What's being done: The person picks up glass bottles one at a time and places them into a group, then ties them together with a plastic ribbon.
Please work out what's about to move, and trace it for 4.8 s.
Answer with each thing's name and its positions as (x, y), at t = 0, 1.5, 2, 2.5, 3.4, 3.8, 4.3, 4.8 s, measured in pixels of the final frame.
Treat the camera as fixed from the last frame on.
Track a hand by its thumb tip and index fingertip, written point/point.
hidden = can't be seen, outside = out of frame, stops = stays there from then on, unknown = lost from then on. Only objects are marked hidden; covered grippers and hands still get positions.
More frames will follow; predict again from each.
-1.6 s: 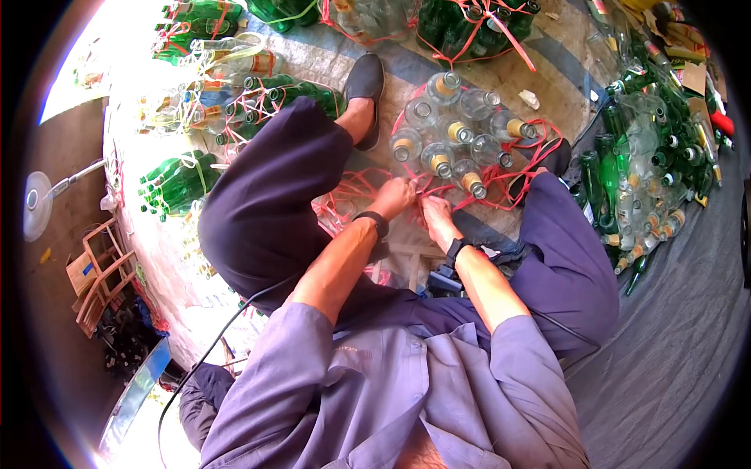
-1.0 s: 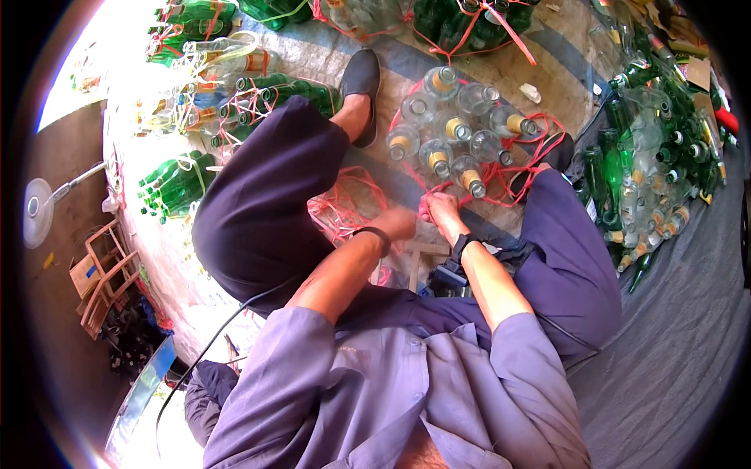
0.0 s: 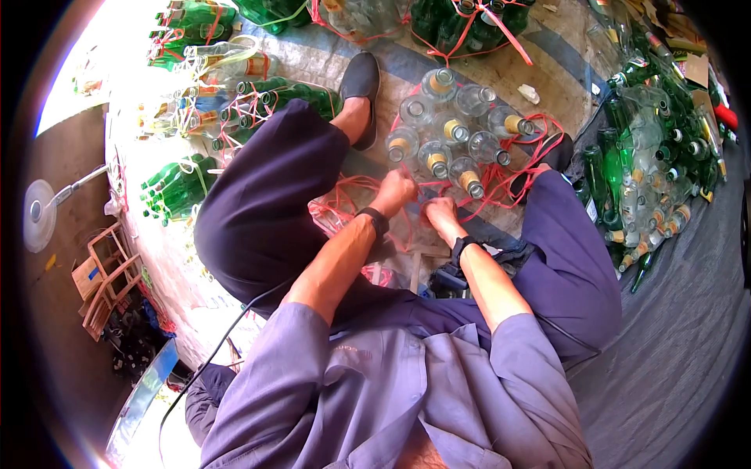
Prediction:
red plastic ribbon: (429, 188) (423, 181) (422, 183) (418, 183) (411, 178) (401, 172) (391, 173) (398, 171)
left hand: (414, 182)/(416, 185) (402, 173)/(405, 172) (398, 179)/(402, 178) (397, 183)/(399, 183) (388, 176)/(392, 176) (383, 151)/(387, 151) (387, 154)/(388, 154) (391, 162)/(393, 164)
right hand: (426, 201)/(422, 206) (422, 232)/(430, 233) (413, 188)/(408, 183) (408, 185)/(407, 192) (395, 191)/(394, 198) (374, 192)/(377, 196) (387, 181)/(386, 188) (409, 162)/(407, 164)

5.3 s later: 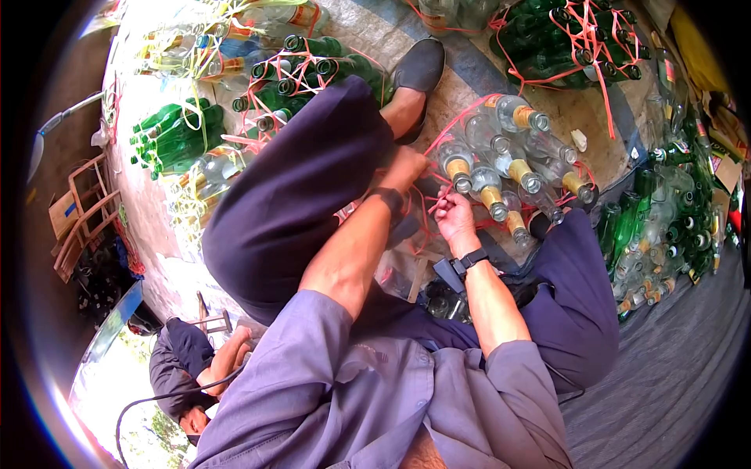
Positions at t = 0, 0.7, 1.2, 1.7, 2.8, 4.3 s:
red plastic ribbon: (437, 178) (429, 176) (433, 178) (425, 167) (445, 142) (443, 141)
left hand: (429, 167)/(423, 168) (415, 165)/(413, 170) (410, 173)/(416, 172) (415, 164)/(414, 171) (443, 118)/(445, 116) (449, 118)/(449, 116)
right hand: (447, 190)/(444, 183) (430, 189)/(431, 174) (432, 189)/(435, 190) (425, 170)/(421, 170) (433, 182)/(428, 185) (451, 187)/(451, 184)

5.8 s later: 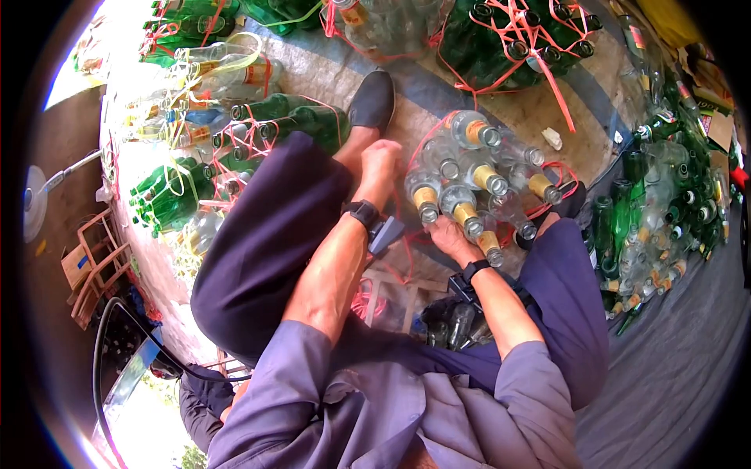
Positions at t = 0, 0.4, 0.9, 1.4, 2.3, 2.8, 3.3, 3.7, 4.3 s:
red plastic ribbon: (410, 170) (409, 171) (407, 184) (404, 191) (398, 187) (395, 182) (402, 172) (396, 179) (395, 185)
left hand: (399, 149)/(399, 145) (398, 151)/(399, 146) (397, 154)/(402, 155) (396, 167)/(399, 169) (394, 183)/(397, 181) (392, 191)/(396, 186) (391, 184)/(397, 185) stops
right hand: (425, 222)/(428, 224) (428, 222)/(430, 220) (412, 221)/(413, 227) (402, 232)/(408, 235) (385, 211)/(392, 221) (379, 198)/(372, 193) (373, 186)/(372, 179) (377, 201)/(379, 184) (405, 206)/(405, 194)

